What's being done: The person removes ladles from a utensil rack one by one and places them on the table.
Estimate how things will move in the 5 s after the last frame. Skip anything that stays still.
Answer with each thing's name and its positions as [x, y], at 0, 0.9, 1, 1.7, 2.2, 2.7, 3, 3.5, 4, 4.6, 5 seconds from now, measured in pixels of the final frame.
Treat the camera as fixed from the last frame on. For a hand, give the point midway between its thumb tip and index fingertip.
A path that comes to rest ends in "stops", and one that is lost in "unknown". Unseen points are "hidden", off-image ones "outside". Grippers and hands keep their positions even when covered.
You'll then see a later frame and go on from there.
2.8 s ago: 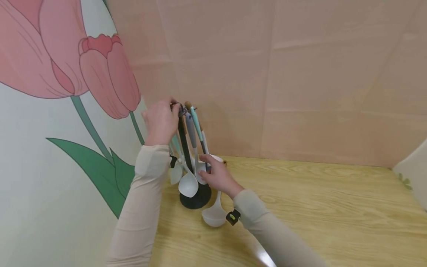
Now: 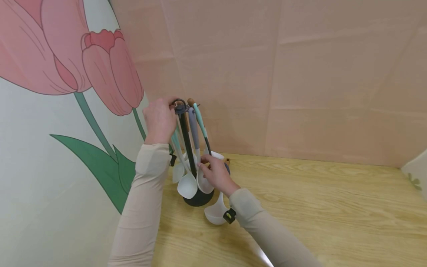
white ladle with blue-gray handle: [198, 154] [200, 154] [200, 154] [202, 154] [208, 154] [214, 154] [218, 156] [225, 157] [231, 160] [239, 164] [241, 168]
right hand: [205, 163] [208, 164] [208, 164] [209, 166] [214, 164] [221, 163] [224, 165] [231, 166] [238, 167] [244, 170] [248, 174]

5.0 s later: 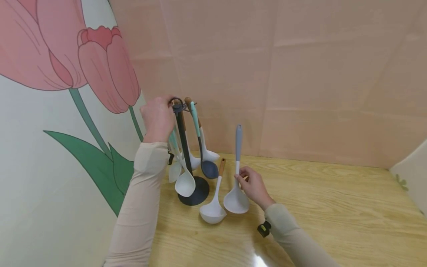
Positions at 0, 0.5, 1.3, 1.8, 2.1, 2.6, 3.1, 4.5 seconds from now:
white ladle with blue-gray handle: [238, 169] [239, 174] [238, 178] [237, 182] [236, 185] [237, 188] stops
right hand: [244, 175] [245, 180] [245, 184] [245, 186] [244, 189] [244, 192] [244, 194] [247, 188]

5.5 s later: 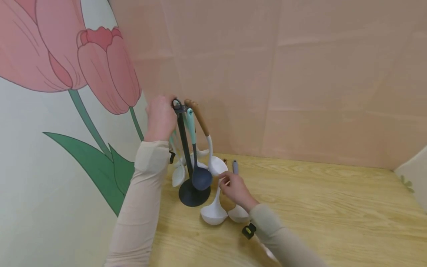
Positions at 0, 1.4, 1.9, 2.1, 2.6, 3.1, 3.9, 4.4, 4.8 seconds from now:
dark ladle with teal handle: [195, 152] [195, 152] [199, 157] stops
left hand: [182, 103] [189, 101] stops
right hand: [227, 182] [204, 168] [202, 164] [202, 166] [201, 169] stops

